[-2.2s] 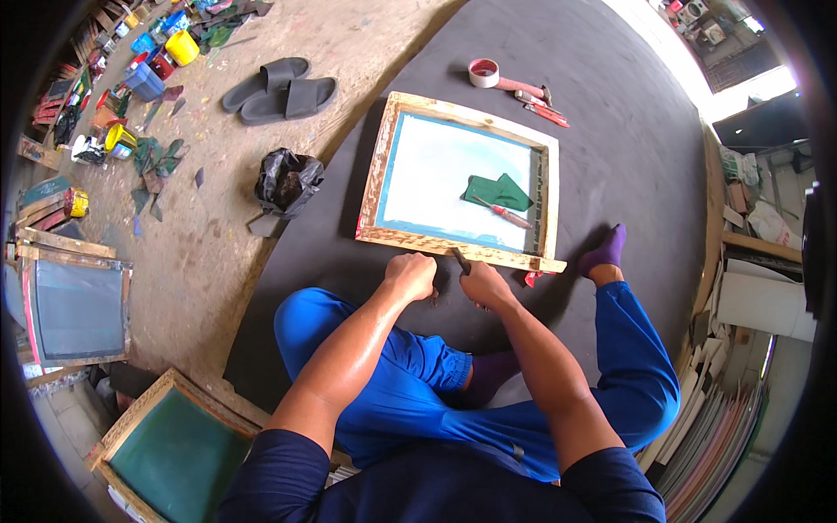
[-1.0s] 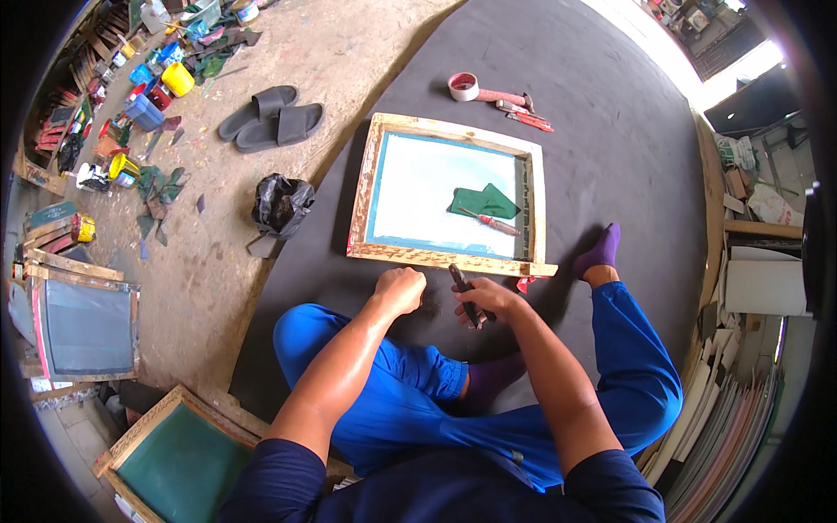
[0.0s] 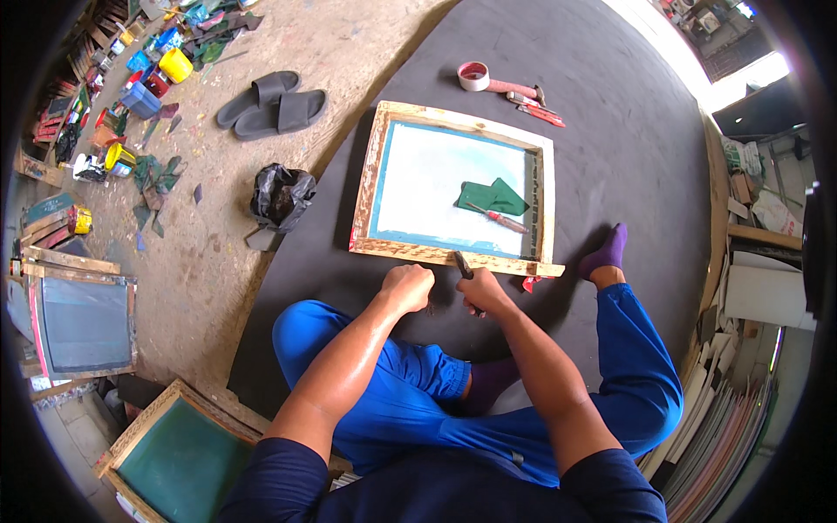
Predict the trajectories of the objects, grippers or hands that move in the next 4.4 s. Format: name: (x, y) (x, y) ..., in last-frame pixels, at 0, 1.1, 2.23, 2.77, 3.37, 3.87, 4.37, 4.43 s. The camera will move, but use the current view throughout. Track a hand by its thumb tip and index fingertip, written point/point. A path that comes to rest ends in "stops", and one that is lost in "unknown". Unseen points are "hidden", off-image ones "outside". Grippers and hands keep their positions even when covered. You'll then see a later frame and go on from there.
black pliers: (466, 271) (454, 297) (455, 271) (442, 296) (461, 277) (459, 271) (465, 276) (465, 274)
left hand: (416, 294)/(419, 293) (427, 289)/(411, 284) (436, 293)/(413, 289) (426, 286)/(424, 281) (413, 296)/(404, 288) (421, 302)/(409, 289) stops
right hand: (462, 284)/(466, 296) (445, 307)/(448, 310) (453, 281)/(460, 286) (444, 312)/(448, 310) (454, 292)/(463, 295) (457, 285)/(469, 294) (454, 278)/(467, 286) (454, 277)/(467, 284)

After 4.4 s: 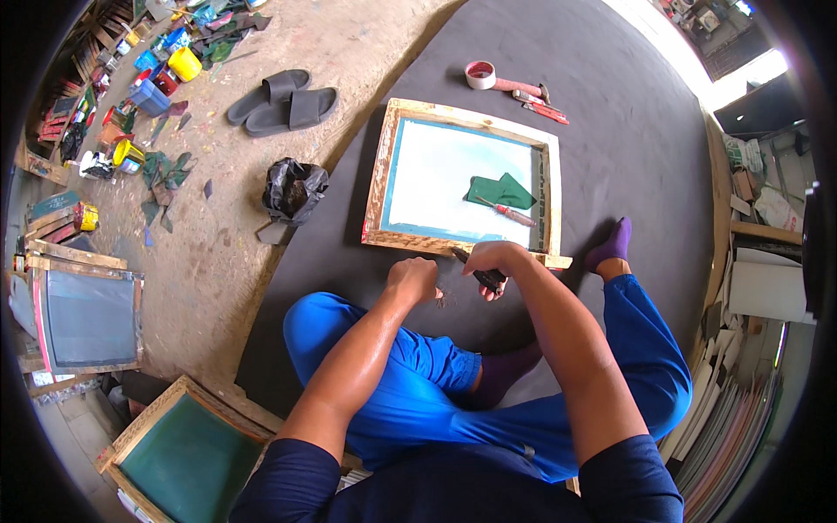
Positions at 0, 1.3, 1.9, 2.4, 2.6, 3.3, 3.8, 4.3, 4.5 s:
black pliers: (476, 268) (452, 290) (461, 279) (462, 267) (465, 266) (467, 268) (464, 270) (458, 266) (455, 269)
left hand: (438, 297)/(424, 283) (432, 274)/(430, 273) (426, 288)/(414, 280) (435, 299)/(418, 284) (437, 299)/(420, 283) (442, 299)/(423, 284) (445, 298)/(424, 284) (438, 294)/(421, 282) (435, 289)/(418, 280)
right hand: (465, 271)/(478, 278) (450, 306)/(454, 305) (452, 290)/(457, 294) (456, 277)/(470, 284) (461, 275)/(473, 281) (462, 273)/(473, 280) (459, 273)/(467, 280) stops

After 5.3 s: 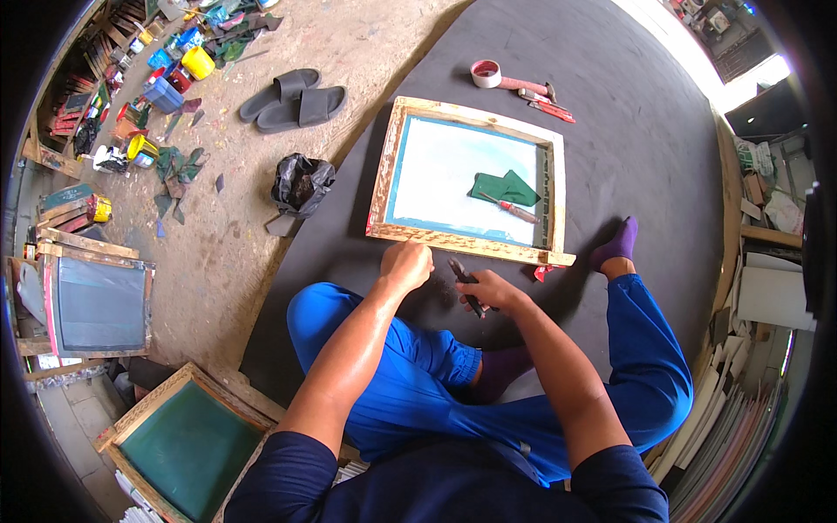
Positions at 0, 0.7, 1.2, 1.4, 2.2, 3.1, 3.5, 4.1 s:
black pliers: (466, 282) (471, 269) (458, 263) (455, 277) (470, 264) (463, 258) (456, 280) (464, 265)
left hand: (430, 268)/(427, 266) (433, 288)/(421, 276) (434, 279)/(423, 273) (435, 266)/(433, 261) (423, 284)/(421, 279) (429, 282)/(418, 274) (436, 265)/(438, 257) (432, 283)/(423, 279)
right hand: (456, 287)/(462, 293) (462, 264)/(457, 275) (456, 273)/(465, 275) (456, 290)/(464, 287) (466, 262)/(465, 269) (460, 269)/(467, 274) (456, 291)/(463, 289) (457, 267)/(462, 275)

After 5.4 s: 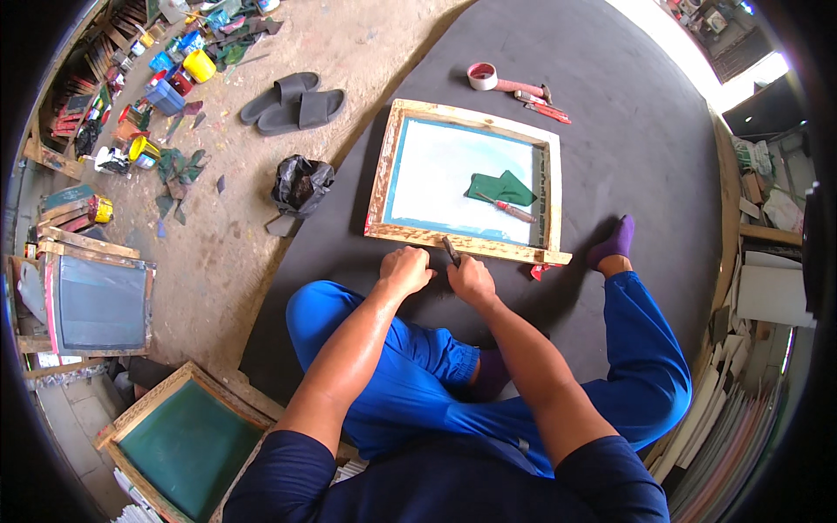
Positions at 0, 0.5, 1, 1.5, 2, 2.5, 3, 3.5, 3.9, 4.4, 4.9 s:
black pliers: (454, 255) (447, 283) (455, 261) (463, 263) (450, 256) (450, 287) (459, 261) (452, 254) (449, 256) (451, 282) (448, 270)
left hand: (433, 275)/(423, 269) (426, 267)/(429, 266) (424, 293)/(413, 281) (427, 291)/(419, 283) (425, 287)/(415, 279) (429, 273)/(429, 270) (428, 291)/(415, 278) (434, 287)/(418, 277) (430, 284)/(419, 275) (431, 270)/(433, 263) (416, 289)/(408, 277)
right hand: (452, 266)/(461, 269) (445, 296)/(454, 296) (448, 264)/(452, 273) (453, 260)/(452, 269) (449, 265)/(457, 271) (451, 302)/(460, 305) (449, 270)/(458, 275) (449, 264)/(457, 274) (450, 265)/(455, 266) (450, 294)/(454, 296) (439, 275)/(437, 273)

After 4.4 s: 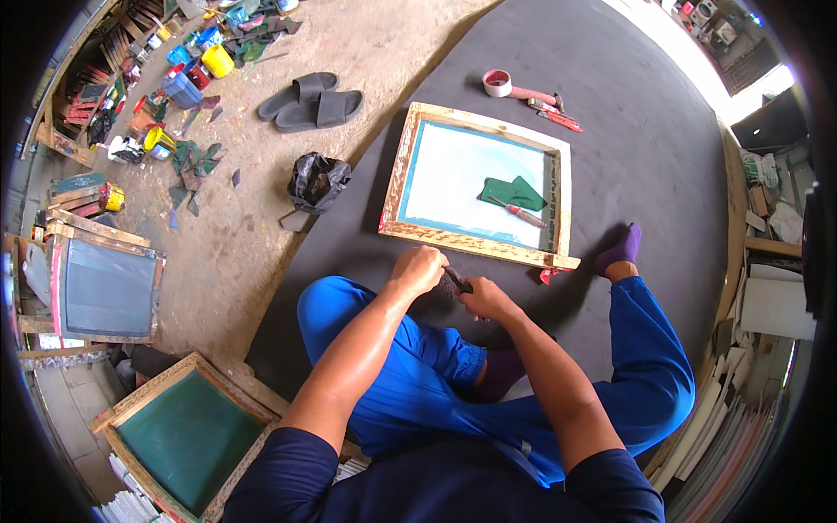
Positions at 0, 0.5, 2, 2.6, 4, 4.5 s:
black pliers: (460, 282) (458, 271) (449, 259) (464, 255) (496, 267) (482, 269)
wooden screen frame with white mesh and blue border: (479, 183) (479, 183) (481, 185) (486, 182) (504, 182) (504, 182)
left hand: (442, 270)/(443, 264) (426, 288)/(418, 277) (427, 246)/(424, 255) (424, 227)/(417, 228) (437, 265)/(419, 233) (433, 269)/(418, 240)
right hand: (459, 294)/(462, 297) (449, 276)/(447, 273) (448, 272)/(455, 270) (461, 269)/(467, 259) (485, 267)/(485, 271) (474, 271)/(474, 275)

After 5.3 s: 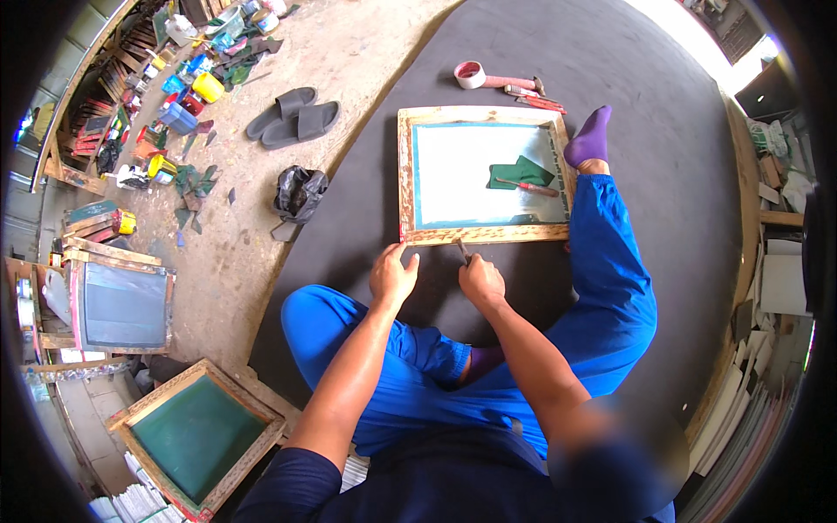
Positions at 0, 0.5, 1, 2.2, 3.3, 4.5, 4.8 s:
black pliers: (466, 256) (440, 284) (489, 254) (484, 249) (461, 286) (476, 248) (470, 263)
left hand: (416, 257)/(403, 244) (426, 263)/(427, 266) (431, 277)/(421, 278) (441, 269)/(430, 271) (432, 261)/(432, 270) (441, 269)/(431, 273) (438, 267)/(433, 262)
right hand: (465, 268)/(472, 267) (446, 296)/(451, 290) (480, 258)/(492, 268) (490, 266)/(495, 271) (460, 297)/(467, 298) (473, 261)/(478, 265) (466, 273)/(470, 273)

